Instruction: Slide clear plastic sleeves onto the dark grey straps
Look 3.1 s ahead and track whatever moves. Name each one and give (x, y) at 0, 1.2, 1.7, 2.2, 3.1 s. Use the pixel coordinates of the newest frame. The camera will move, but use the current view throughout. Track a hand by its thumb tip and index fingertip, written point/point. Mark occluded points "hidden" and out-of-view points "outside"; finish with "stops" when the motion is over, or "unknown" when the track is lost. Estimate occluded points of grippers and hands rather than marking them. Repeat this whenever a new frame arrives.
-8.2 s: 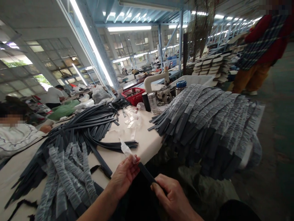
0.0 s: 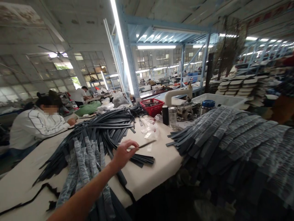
dark grey strap: (142, 146) hidden (180, 195) (170, 172) (184, 202)
clear plastic sleeve: hidden (153, 145) (162, 175) (162, 192) (171, 173)
left hand: (138, 148)/(138, 149) (154, 151)/(152, 153) (154, 186)/(152, 192) (167, 201)/(166, 199) (172, 172)/(172, 176)

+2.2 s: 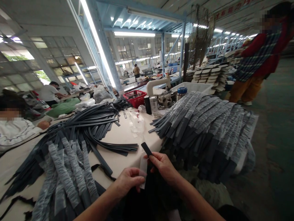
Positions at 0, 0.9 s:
dark grey strap: (149, 153) (161, 174)
clear plastic sleeve: (143, 171) (150, 154)
left hand: (146, 177)/(147, 176) (151, 153)/(151, 156)
right hand: (147, 154)/(143, 158) (163, 180)/(163, 193)

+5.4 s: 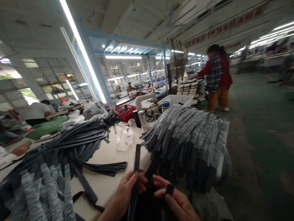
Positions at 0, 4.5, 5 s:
left hand: (139, 171)/(144, 170) (98, 160)/(95, 155) (120, 150)/(122, 151)

